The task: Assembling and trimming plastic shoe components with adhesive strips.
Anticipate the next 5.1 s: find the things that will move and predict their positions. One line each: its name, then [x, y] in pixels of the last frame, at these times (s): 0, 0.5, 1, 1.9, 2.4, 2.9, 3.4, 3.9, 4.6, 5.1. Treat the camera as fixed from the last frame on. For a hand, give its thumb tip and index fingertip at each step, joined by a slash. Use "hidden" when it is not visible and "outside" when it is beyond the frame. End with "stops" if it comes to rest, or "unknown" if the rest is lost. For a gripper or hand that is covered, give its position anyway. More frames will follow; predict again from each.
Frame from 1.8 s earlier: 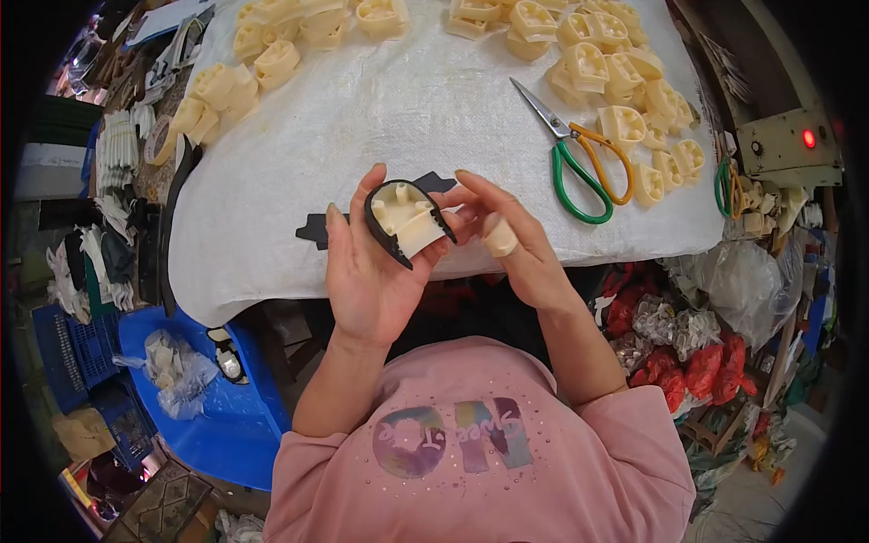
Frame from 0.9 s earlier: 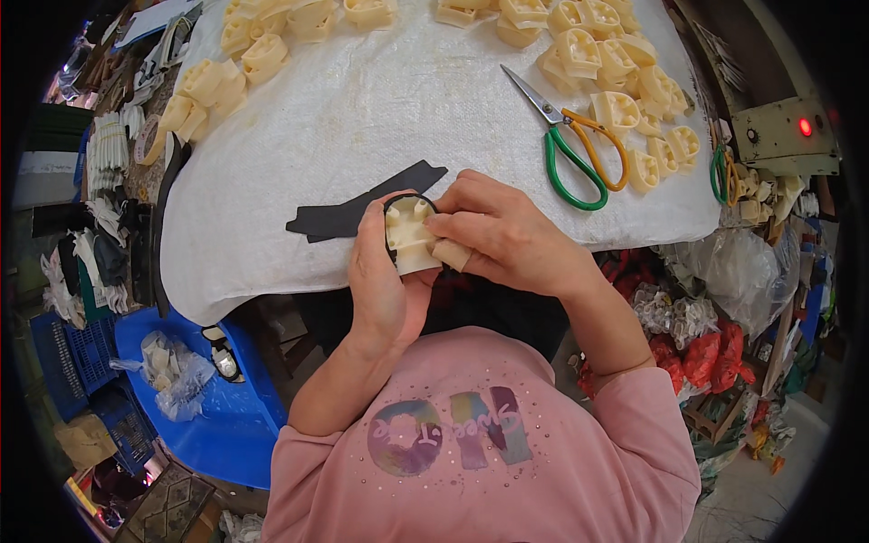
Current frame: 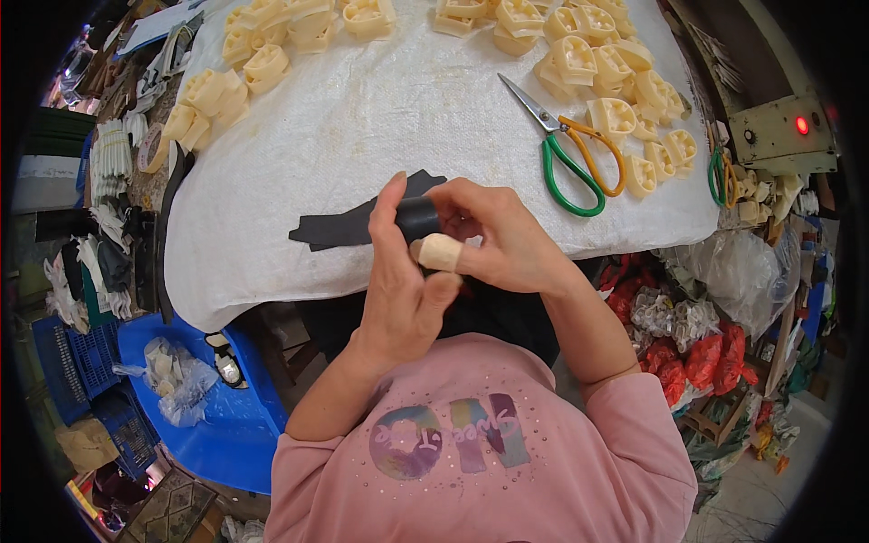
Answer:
cream plastic heel with black wrap: [417, 223] [445, 249] [443, 239] [403, 221] [373, 235] [373, 241] [379, 243] [385, 244] [369, 240] [383, 242]
green and yellow handled scissors: [566, 144] [566, 144] [566, 144] [563, 136] [531, 282] [497, 320] [494, 316] [491, 316] [541, 291] [544, 282]
left hand: [435, 278]/[389, 179] [440, 269]/[440, 202] [454, 251]/[430, 203] [380, 248]/[392, 168] [366, 281]/[340, 181] [389, 289]/[345, 205] [397, 283]/[351, 214] [400, 284]/[359, 219] [369, 283]/[350, 193] [394, 284]/[372, 200]
right hand: [423, 255]/[432, 214] [456, 198]/[446, 207] [457, 223]/[446, 200] [581, 182]/[579, 132] [509, 331]/[515, 247] [492, 354]/[470, 286] [490, 345]/[467, 282] [484, 347]/[466, 289] [541, 326]/[524, 251] [559, 303]/[544, 250]

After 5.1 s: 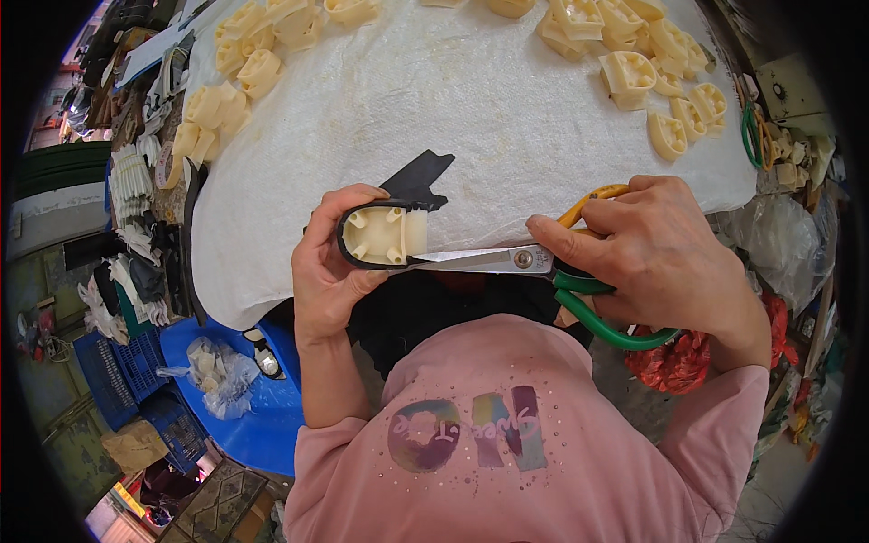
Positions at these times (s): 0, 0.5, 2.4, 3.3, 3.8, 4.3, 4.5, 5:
cream plastic heel with black wrap: [382, 235] [381, 223] [492, 176] [230, 347] hidden hidden hidden hidden
green and yellow handled scissors: [557, 265] [549, 249] [592, 118] [535, 120] stops
black adhesive strip: [414, 176] [414, 176] [414, 176] [414, 176] [364, 210] [389, 91] [409, 105] [411, 201]
left hand: [395, 278]/[369, 192] [393, 266]/[363, 185] [479, 209]/[480, 155] [248, 342]/[225, 348] [253, 327]/[232, 322] [426, 245]/[412, 196] [444, 243]/[430, 190] [367, 191]/[396, 167]
right hand: [579, 285]/[555, 228] [575, 264]/[557, 216] [579, 137]/[585, 87] [494, 181]/[484, 151] [407, 217]/[403, 212] [476, 133]/[459, 117] [495, 173]/[487, 164] [647, 139]/[670, 118]

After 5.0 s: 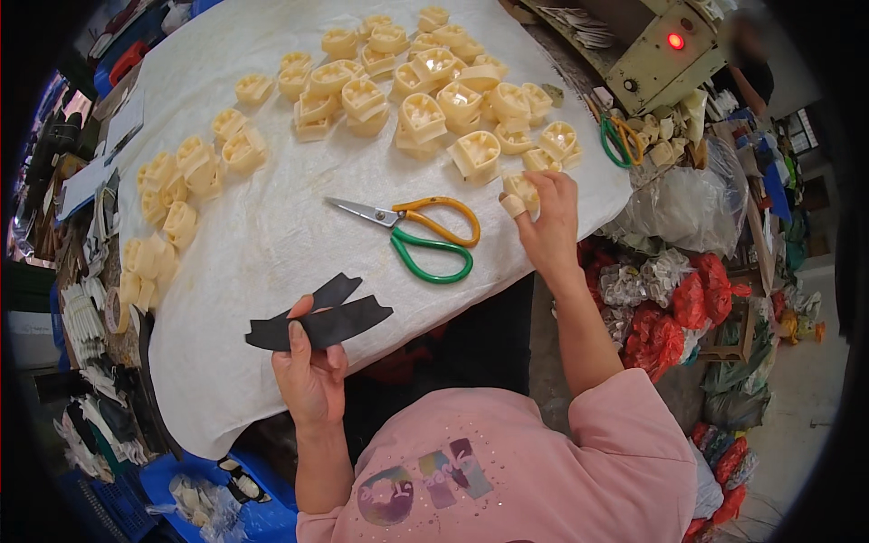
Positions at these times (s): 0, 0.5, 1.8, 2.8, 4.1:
black adhesive strip: [322, 326] [329, 317] hidden [320, 319] [344, 350]
cream plastic heel: [521, 193] [529, 207] [354, 358] [348, 324] [375, 334]
right hand: [507, 202]/[521, 176] [530, 225]/[539, 183] [360, 345]/[335, 350] [379, 336]/[339, 327] [396, 336]/[356, 331]

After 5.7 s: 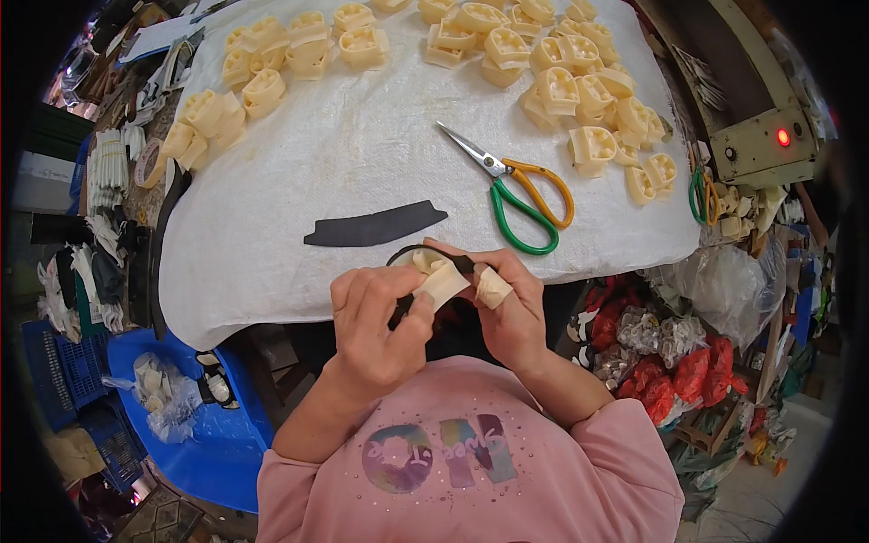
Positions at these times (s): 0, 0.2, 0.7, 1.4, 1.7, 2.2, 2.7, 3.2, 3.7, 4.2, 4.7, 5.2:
black adhesive strip: [414, 248] [408, 247] [439, 262] [448, 301] [415, 269] [460, 268] [429, 242] [426, 260] [411, 246] [383, 231] [401, 236] [420, 302]
cream plastic heel: [432, 277] [427, 272] [442, 285] [439, 269] [446, 281] [439, 276] [435, 283] [432, 299] [411, 280] [400, 265] [418, 261] [430, 275]
left hand: [422, 302]/[426, 299] [425, 304]/[427, 298] [435, 296]/[423, 302] [424, 263]/[415, 256] [436, 276]/[423, 267] [431, 275]/[419, 269] [405, 276]/[409, 204] [370, 286]/[424, 217] [381, 256]/[385, 202] [367, 258]/[351, 193] [443, 289]/[411, 222] [435, 292]/[417, 237]
right hand: [484, 271]/[459, 252] [474, 273]/[446, 249] [451, 283]/[431, 235] [457, 253]/[453, 233] [462, 261]/[461, 246] [477, 229]/[457, 211] [454, 309]/[434, 235] [440, 236]/[409, 237] [430, 287]/[399, 234] [430, 267]/[421, 212] [442, 266]/[429, 231] [442, 239]/[434, 227]

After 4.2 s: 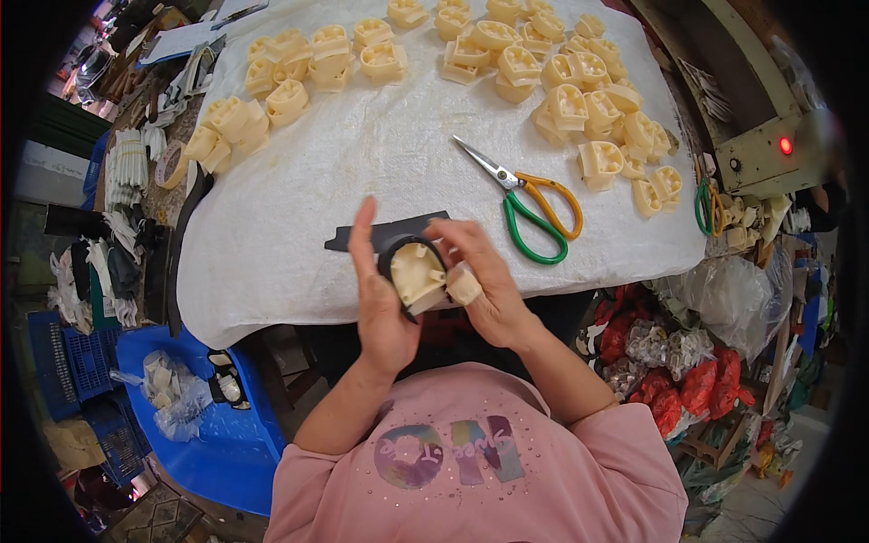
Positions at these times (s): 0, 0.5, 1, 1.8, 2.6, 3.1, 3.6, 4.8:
black adhesive strip: [402, 243] [418, 249] [434, 311] [438, 247] [445, 261] [452, 276] [435, 266] [251, 306]
cream plastic heel: [417, 276] [433, 272] [444, 286] [434, 253] [455, 294] [450, 300] [437, 293] [241, 319]
left hand: [387, 268]/[372, 206] [456, 299]/[428, 236] [448, 302]/[433, 250] [440, 273]/[427, 250] [432, 308]/[442, 310] [433, 308]/[434, 307] [415, 294]/[408, 276] [234, 332]/[224, 325]
right hand: [444, 278]/[437, 227] [456, 277]/[444, 245] [456, 252]/[449, 241] [457, 258]/[447, 211] [462, 255]/[439, 251] [472, 309]/[449, 268] [484, 271]/[456, 232] [430, 258]/[415, 231]

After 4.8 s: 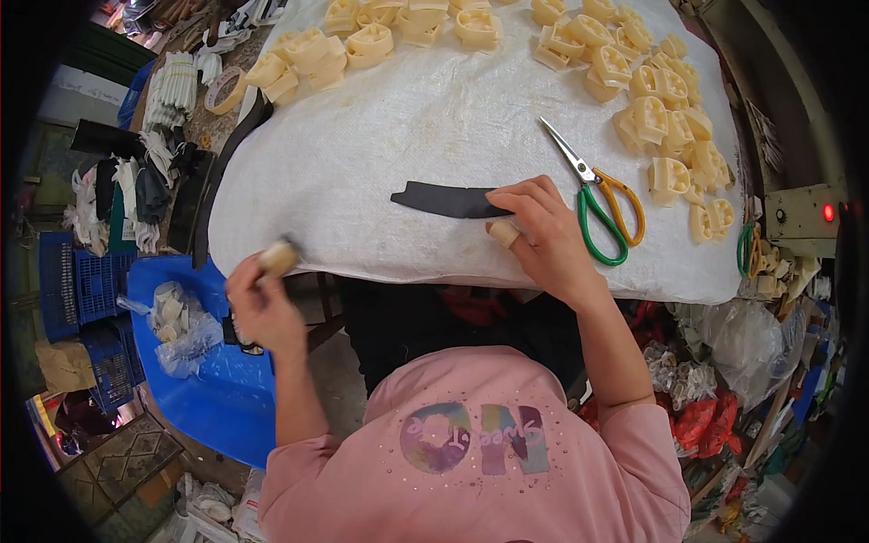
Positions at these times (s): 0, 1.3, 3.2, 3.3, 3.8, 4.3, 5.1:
black adhesive strip: [455, 201] [496, 203] [440, 201] [430, 210] [440, 230] [448, 240] [492, 219]
cream plastic heel: [669, 178] [673, 181] [577, 241] [553, 260] [503, 272] [515, 272] [505, 239]
left hand: [267, 271]/[258, 261] [510, 220]/[517, 189] [441, 203]/[466, 178] [434, 215]/[457, 191] [435, 235]/[485, 220] [455, 246]/[499, 222] [460, 233]/[480, 217]
right hand: [501, 230]/[493, 200] [671, 199]/[686, 173] [572, 250]/[605, 195] [537, 272]/[573, 217] [507, 263]/[529, 254] [521, 261]/[540, 252] [528, 264]/[515, 236]

